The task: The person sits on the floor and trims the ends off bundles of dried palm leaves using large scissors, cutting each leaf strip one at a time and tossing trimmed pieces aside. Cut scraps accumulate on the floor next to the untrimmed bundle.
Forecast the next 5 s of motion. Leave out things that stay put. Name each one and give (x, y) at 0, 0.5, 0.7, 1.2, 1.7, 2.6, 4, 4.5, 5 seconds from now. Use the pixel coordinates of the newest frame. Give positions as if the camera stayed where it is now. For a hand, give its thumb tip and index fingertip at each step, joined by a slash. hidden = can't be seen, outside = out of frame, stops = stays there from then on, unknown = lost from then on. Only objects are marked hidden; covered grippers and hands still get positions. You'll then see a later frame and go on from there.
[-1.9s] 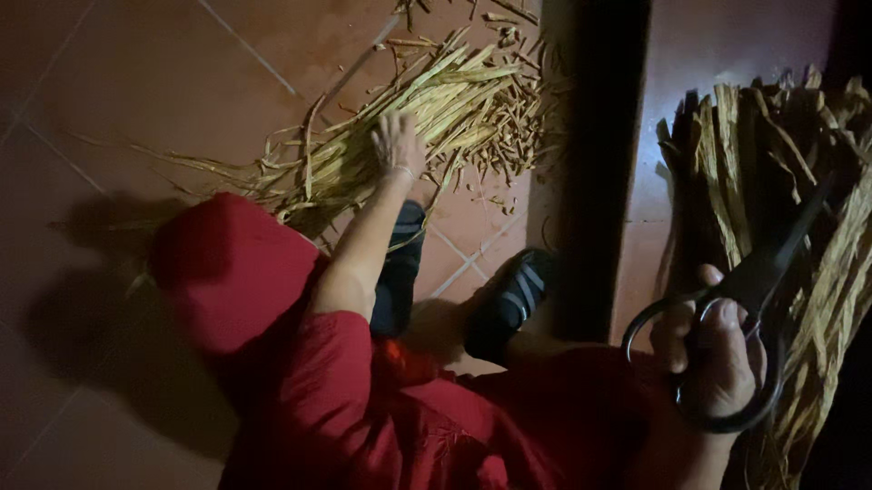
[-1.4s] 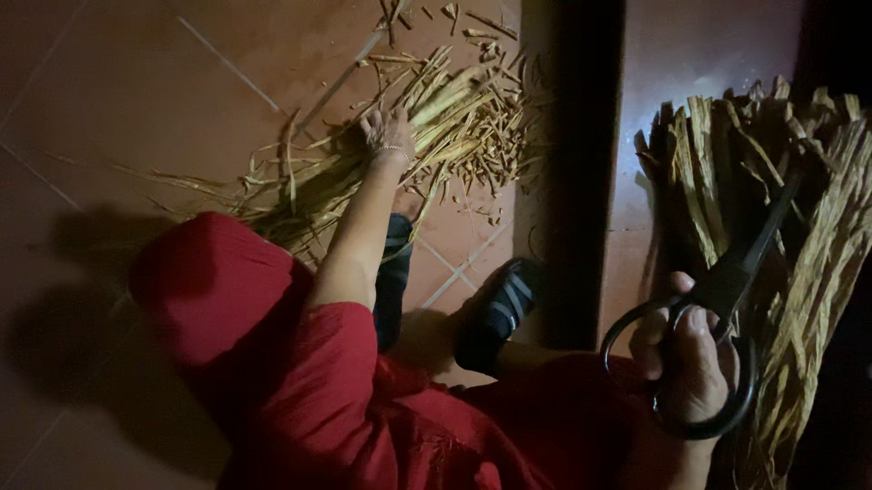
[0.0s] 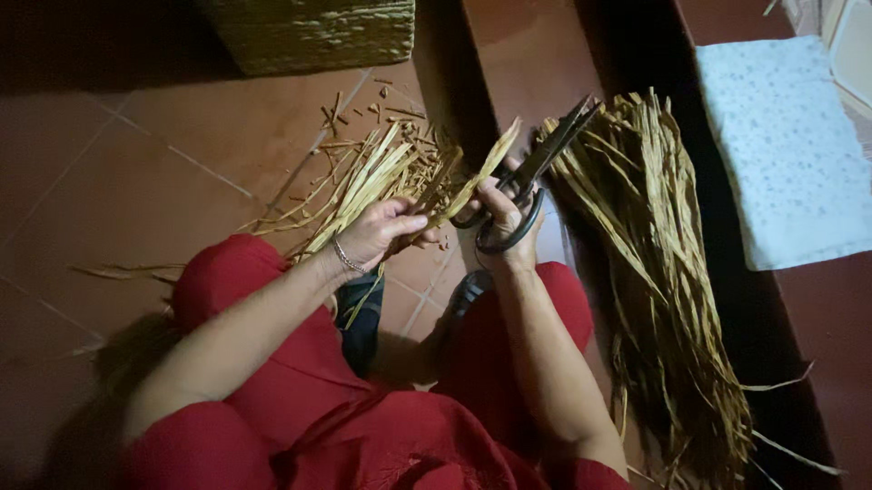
large black scissors: (529, 173) (501, 164) (500, 164) (501, 168) (542, 171) (524, 197) (510, 200) (516, 200) (520, 199)
small bunch of dried palm leaf strips: (429, 211) (432, 181) (435, 178) (455, 172) (485, 175) (468, 157) (465, 164) (474, 176) (471, 177)
left hand: (420, 217)/(428, 213) (434, 170)/(439, 161) (438, 165)/(442, 157) (452, 169)/(458, 165) (475, 191)/(473, 182) (464, 172)/(460, 177) (462, 167)/(459, 167) (470, 180)/(468, 181) (459, 167)/(465, 165)
right hand: (483, 181)/(500, 160) (453, 188)/(478, 164) (452, 188)/(478, 160) (453, 187)/(477, 164) (488, 186)/(513, 169) (531, 208)/(506, 196) (519, 216)/(496, 197) (521, 212)/(498, 222) (532, 223)/(497, 209)

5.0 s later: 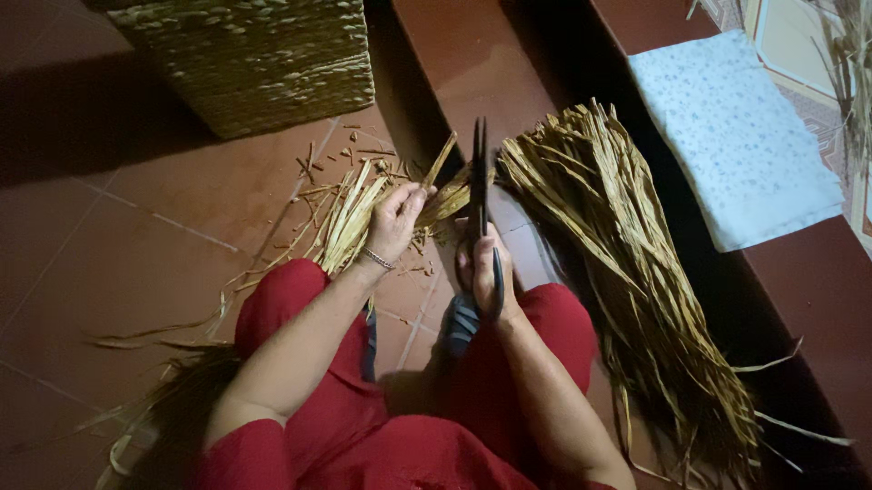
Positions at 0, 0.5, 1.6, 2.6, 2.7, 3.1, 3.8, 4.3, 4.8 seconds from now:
large black scissors: (480, 215) (472, 215) (509, 205) (497, 196) (498, 196) (541, 194) (606, 219) (699, 255) (649, 243)
small bunch of dried palm leaf strips: (435, 201) (437, 205) (443, 212) (458, 216) (458, 216) (426, 244) (458, 235) (559, 230) (541, 233)
left hand: (421, 194)/(427, 191) (428, 199)/(430, 200) (433, 209)/(438, 198) (448, 225)/(446, 234) (445, 227)/(444, 232) (411, 259)/(435, 277) (303, 235)/(322, 231) (252, 260)/(271, 256) (378, 268)/(390, 283)
right hand: (492, 236)/(461, 228) (486, 229)/(461, 235) (468, 220)/(483, 203) (457, 222)/(464, 216) (459, 222)/(472, 217) (498, 204)/(513, 193) (571, 213)/(579, 204) (673, 236)/(669, 233) (627, 232)/(621, 228)

